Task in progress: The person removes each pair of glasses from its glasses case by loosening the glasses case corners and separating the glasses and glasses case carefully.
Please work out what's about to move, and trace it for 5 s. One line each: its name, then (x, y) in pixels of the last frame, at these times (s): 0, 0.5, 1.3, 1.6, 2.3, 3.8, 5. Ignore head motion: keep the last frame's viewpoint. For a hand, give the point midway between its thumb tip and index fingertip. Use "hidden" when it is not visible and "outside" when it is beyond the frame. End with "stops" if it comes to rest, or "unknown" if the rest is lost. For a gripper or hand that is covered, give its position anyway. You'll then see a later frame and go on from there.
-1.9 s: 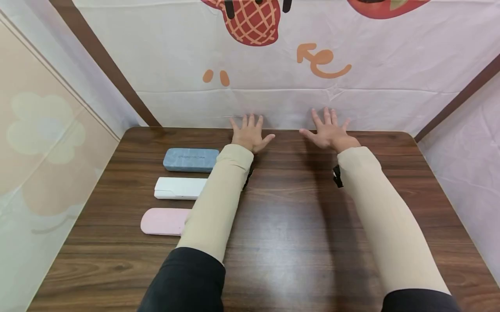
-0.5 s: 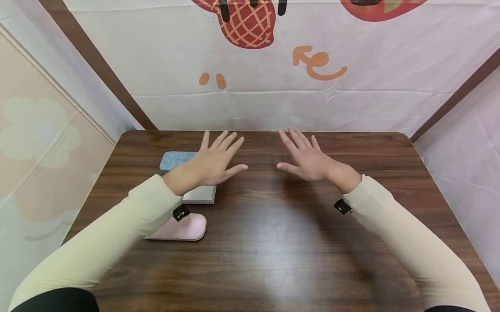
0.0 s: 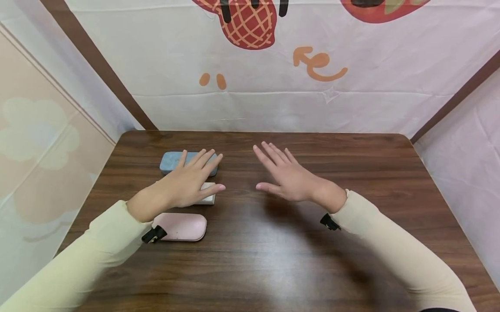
pink glasses case: (175, 228) (175, 228) (175, 228) (175, 228) (174, 225) (174, 225) (195, 215)
left hand: (213, 170) (190, 180) (156, 221) (152, 228) (154, 226) (154, 226) (173, 215)

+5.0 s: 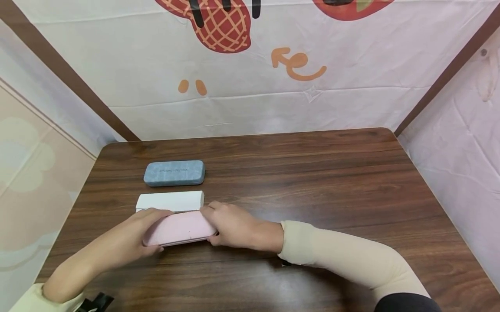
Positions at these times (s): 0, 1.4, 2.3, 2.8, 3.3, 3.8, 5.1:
pink glasses case: (180, 228) (243, 195) (266, 179) (272, 177) (271, 179) stops
left hand: (159, 229) (219, 196) (243, 179) stops
right hand: (195, 224) (251, 192) (272, 177) (277, 175) (276, 177) (273, 179) (269, 178)

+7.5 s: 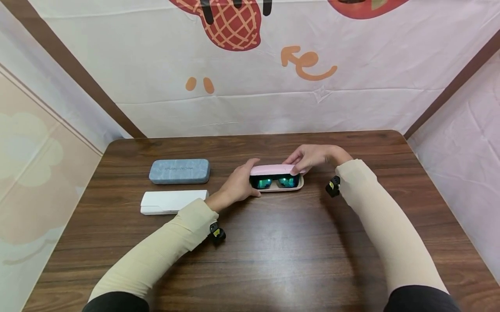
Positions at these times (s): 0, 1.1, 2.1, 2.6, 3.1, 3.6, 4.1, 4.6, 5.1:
pink glasses case: (276, 177) (276, 176) (276, 176) (276, 176) (276, 176) (275, 175) (271, 175) (266, 172) (268, 171)
right hand: (278, 171) (280, 166) (278, 162) (276, 158) (273, 158) (269, 167) (265, 177) (260, 185) (260, 183)

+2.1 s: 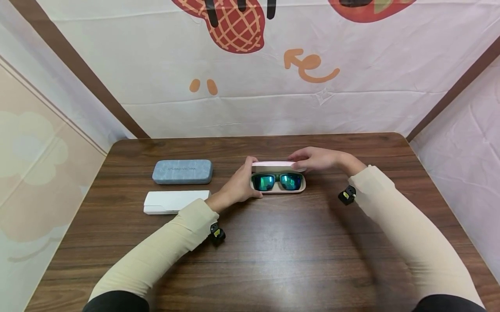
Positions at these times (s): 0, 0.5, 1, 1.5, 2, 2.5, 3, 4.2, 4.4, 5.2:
pink glasses case: (278, 177) (278, 177) (278, 177) (277, 177) (273, 176) (269, 173) stops
right hand: (280, 164) (278, 160) (276, 159) (272, 168) (267, 178) (263, 186) (263, 184) (266, 177) (265, 179) (266, 181)

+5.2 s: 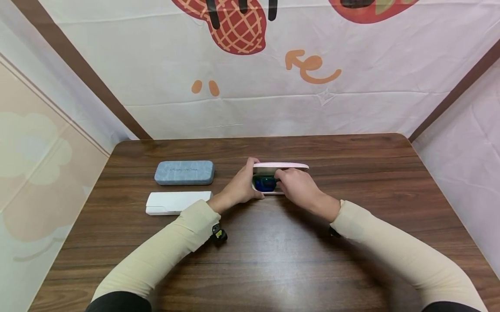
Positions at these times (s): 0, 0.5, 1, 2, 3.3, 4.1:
pink glasses case: (271, 172) (271, 172) (271, 173) (279, 175) stops
green mirrored sunglasses: (273, 182) (273, 182) (274, 183) (292, 186) (271, 227) (261, 237)
right hand: (268, 182) (267, 182) (268, 182) (283, 186) (263, 225) (252, 236)

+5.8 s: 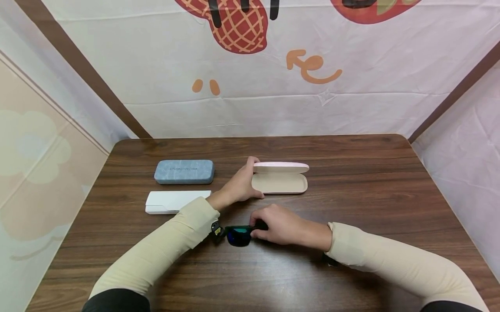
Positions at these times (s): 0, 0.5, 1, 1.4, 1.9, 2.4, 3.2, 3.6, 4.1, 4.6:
right hand: (242, 232) (242, 230) (246, 224) (247, 221) (248, 218) (250, 207) (261, 181) (268, 171) (274, 163) (281, 156)

